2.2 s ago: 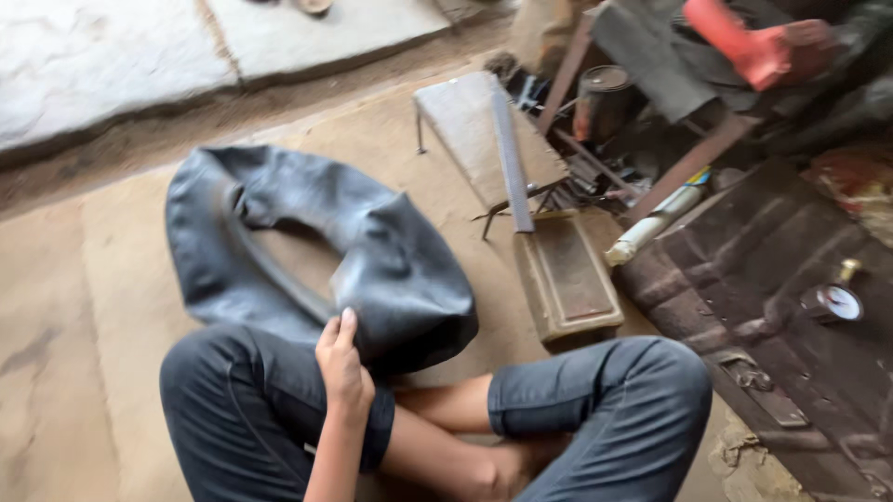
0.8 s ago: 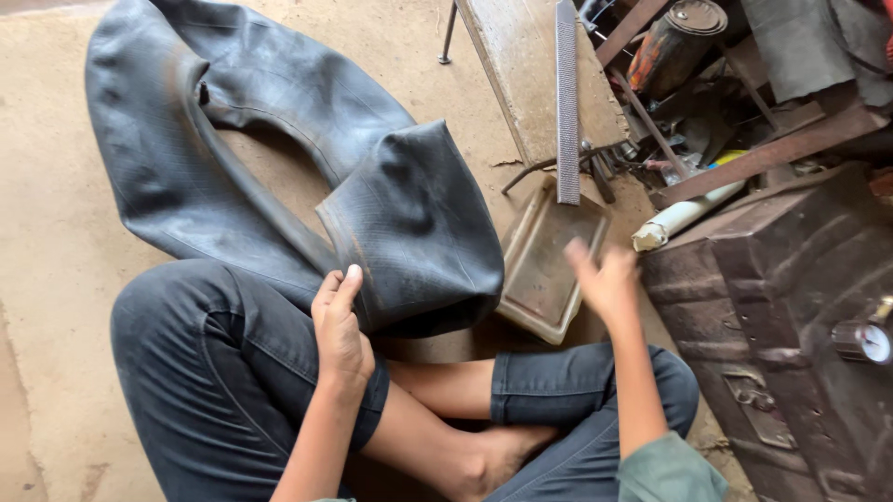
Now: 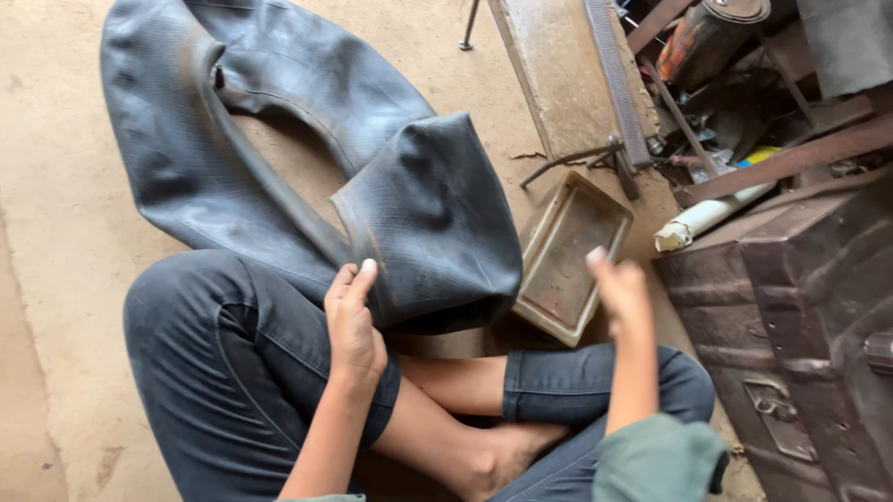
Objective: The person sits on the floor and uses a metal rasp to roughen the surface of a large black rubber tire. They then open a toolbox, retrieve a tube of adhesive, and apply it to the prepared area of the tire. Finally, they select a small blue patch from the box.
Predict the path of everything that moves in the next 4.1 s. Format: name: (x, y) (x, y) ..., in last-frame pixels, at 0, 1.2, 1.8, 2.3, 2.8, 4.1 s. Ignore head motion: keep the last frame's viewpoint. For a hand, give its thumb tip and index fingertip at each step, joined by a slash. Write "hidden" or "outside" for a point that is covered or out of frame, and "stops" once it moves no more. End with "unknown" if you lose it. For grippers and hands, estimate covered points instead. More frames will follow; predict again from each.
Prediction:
black rubber inner tube: (318, 156) (338, 163) (335, 174) (338, 176) (344, 186) (317, 178)
left hand: (368, 263)/(369, 275) (325, 255)/(334, 266) (327, 256)/(334, 270) (330, 254)/(338, 267) (325, 253)/(331, 269) (345, 167)/(340, 167)
right hand: (591, 253)/(602, 271) (569, 293)/(565, 290) (547, 316)/(553, 327) (548, 257)/(570, 227) (574, 257)/(579, 248) (565, 253)/(585, 242)

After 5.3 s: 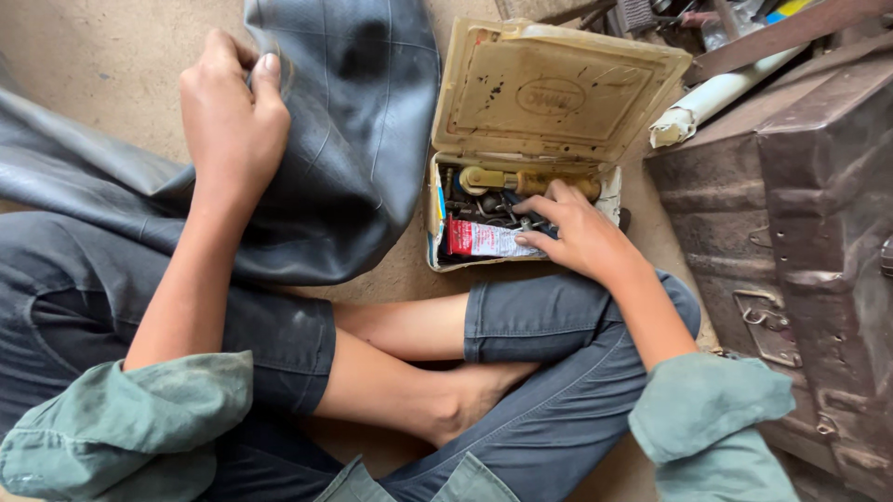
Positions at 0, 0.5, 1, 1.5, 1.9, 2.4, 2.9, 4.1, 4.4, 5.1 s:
black rubber inner tube: (300, 139) (303, 142) (302, 143) (289, 153) (284, 159) (287, 164) (286, 164) (294, 153) (279, 165) (280, 155)
red and silver adhesive tube: (494, 240) (496, 246) (557, 167) (544, 183) (541, 178) (541, 178) (540, 179) (555, 166) (617, 164) (552, 210)
small black tube cap: hidden hidden hidden hidden hidden hidden hidden hidden (536, 219) (469, 238)
left hand: (264, 62)/(253, 73) (272, 61)/(258, 70) (275, 63)/(264, 72) (271, 66)/(262, 76) (274, 69)/(267, 83) (274, 72)/(269, 85) (276, 70)/(267, 94) (278, 73)/(275, 88) (313, 106)/(311, 117) (319, 195)/(298, 132)
right hand: (518, 246)/(521, 215) (516, 256)/(526, 230) (580, 191)/(588, 168) (529, 214)/(521, 198) (530, 247)/(525, 230) (554, 219)/(556, 193) (573, 206)/(577, 188) (555, 193)/(573, 170) (624, 177)/(622, 151) (565, 209)/(558, 193)

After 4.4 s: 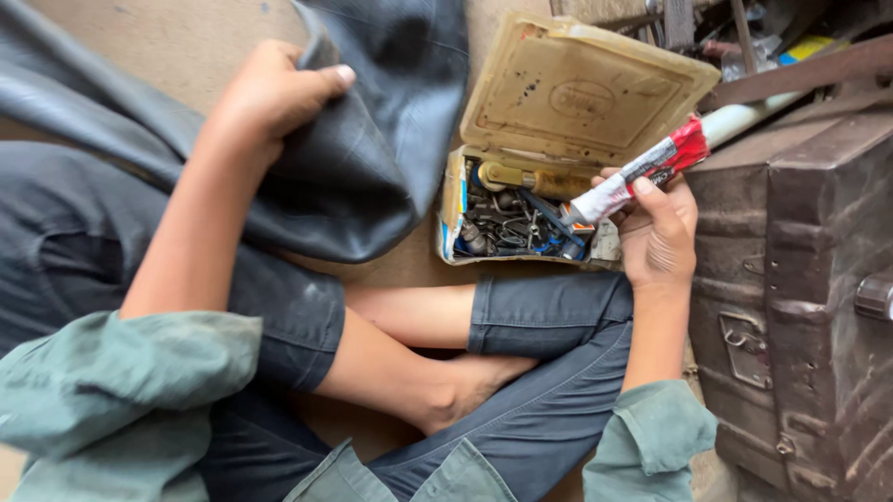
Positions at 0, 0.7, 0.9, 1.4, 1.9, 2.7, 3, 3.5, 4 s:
black rubber inner tube: (307, 132) (317, 109) (278, 154) stops
red and silver adhesive tube: (639, 172) (574, 209) (543, 223) (515, 245) (519, 240) (519, 243) (521, 238) (517, 239) (547, 225)
small black tube cap: (565, 215) (503, 218) (477, 233) (441, 264) hidden hidden hidden hidden hidden
left hand: (348, 77)/(342, 88) (342, 169)/(326, 102) (336, 169)/(272, 89) (457, 261)/(438, 252) (438, 214)/(431, 248) (450, 239)/(435, 249) (448, 226)/(433, 243) (441, 220)/(424, 251) (429, 202)/(416, 250)
right hand: (645, 185)/(643, 160) (588, 209)/(581, 193) (561, 218)/(555, 216) (531, 233)/(521, 221) (525, 244)/(519, 208) (529, 236)/(521, 211) (530, 236)/(524, 210) (528, 237)/(519, 208) (564, 226)/(554, 210)

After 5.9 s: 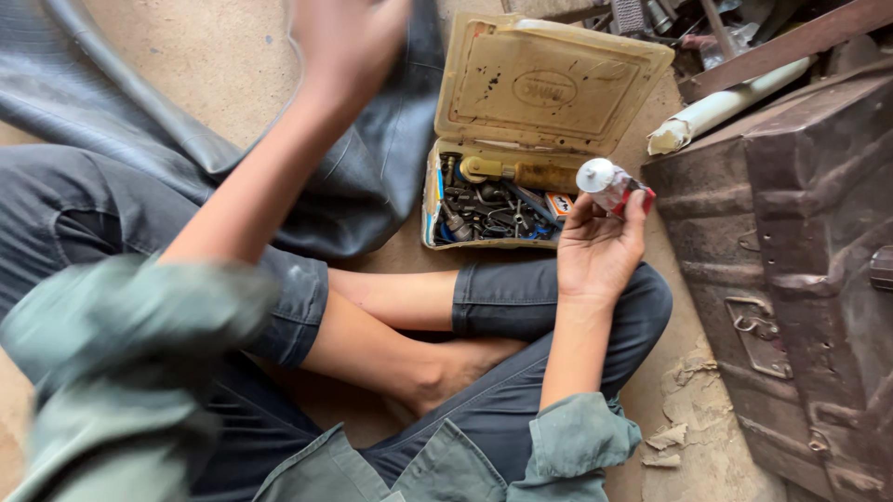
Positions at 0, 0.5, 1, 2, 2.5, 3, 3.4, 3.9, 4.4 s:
black rubber inner tube: (314, 160) (288, 133) (284, 144) (321, 117) (309, 111) (303, 112) (294, 112) (287, 107) (274, 110)
red and silver adhesive tube: (614, 187) (646, 200) (646, 207) (382, 131) (365, 133) (363, 135) (360, 133) (356, 142) (363, 146)
left hand: (380, 4)/(343, 15) (320, 151)/(313, 143) (303, 121)/(313, 133) (300, 138)/(317, 122) (292, 136)/(306, 129) (290, 135)/(305, 131) (289, 132)/(294, 135) stops
right hand: (642, 194)/(634, 183) (679, 212)/(663, 196) (666, 221)/(647, 194) (370, 136)/(376, 130) (357, 138)/(363, 133) (353, 141)/(363, 132) (350, 142)/(358, 135) (342, 150)/(353, 141) (353, 153)/(364, 144)

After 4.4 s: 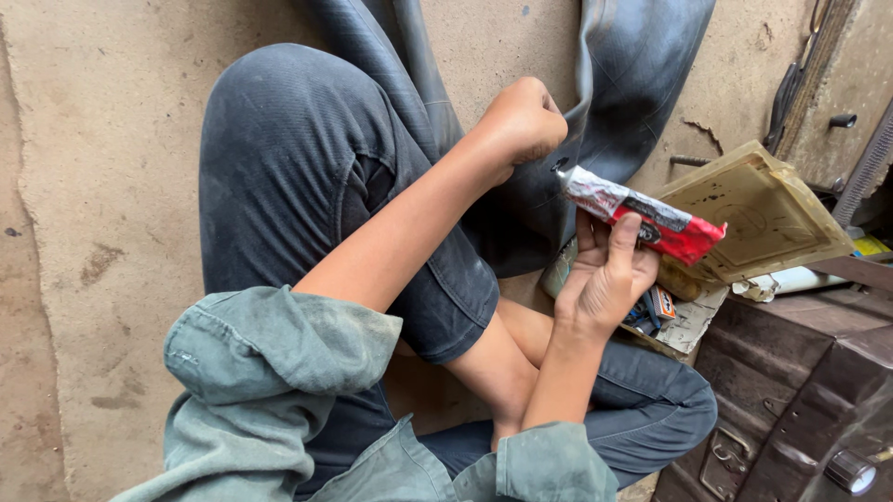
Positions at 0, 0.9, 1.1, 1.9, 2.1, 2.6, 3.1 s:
black rubber inner tube: (569, 123) (566, 127) (568, 125) outside stops
red and silver adhesive tube: (642, 213) (681, 216) (720, 235) (640, 323) (656, 315) (632, 285) (627, 297)
small black tube cap: (841, 121) (841, 121) (841, 121) (841, 121) (841, 121) (750, 204) (657, 289)
left hand: (540, 135)/(547, 145) (543, 139)/(546, 144) (549, 139)/(557, 123) (639, 364)/(664, 330) (654, 353)/(654, 315) (640, 319)/(629, 290) (631, 331)/(619, 297)
right hand: (636, 217)/(633, 206) (689, 235)/(672, 209) (714, 252)/(689, 218) (634, 339)/(592, 335) (784, 292)/(756, 300) (840, 189)/(860, 185) (698, 315)/(705, 298)

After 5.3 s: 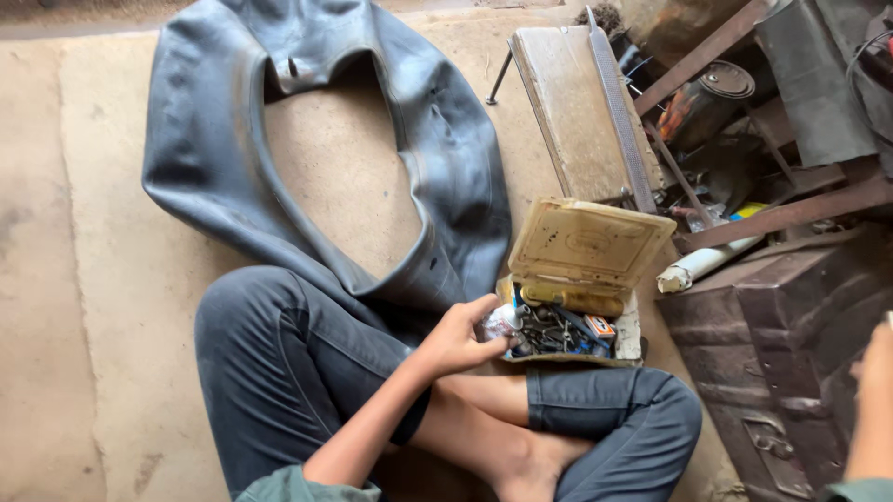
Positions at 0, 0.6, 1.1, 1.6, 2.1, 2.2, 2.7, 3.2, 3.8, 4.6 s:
red and silver adhesive tube: (498, 323) (496, 323) (497, 334) (501, 320) (492, 329) (491, 329) (488, 340) (480, 341) (461, 344) (589, 299)
small black tube cap: hidden hidden hidden hidden hidden hidden hidden (527, 344) (538, 347) (551, 352)
left hand: (511, 341)/(504, 323) (507, 342)/(493, 331) (513, 349)/(502, 336) (511, 334)/(499, 323) (506, 347)/(498, 325) (508, 347)/(499, 324) (507, 360)/(510, 328) (505, 365)/(499, 340) (484, 360)/(489, 351) (455, 253)/(427, 219)
right hand: (805, 350)/(872, 374) (448, 381)/(450, 342) (491, 301)/(498, 271) (524, 284)/(525, 274) (529, 316)/(532, 317) (532, 325)/(533, 323) (530, 332)/(539, 343) (525, 347)/(529, 339) (523, 355)/(519, 380) (562, 340)/(548, 326)

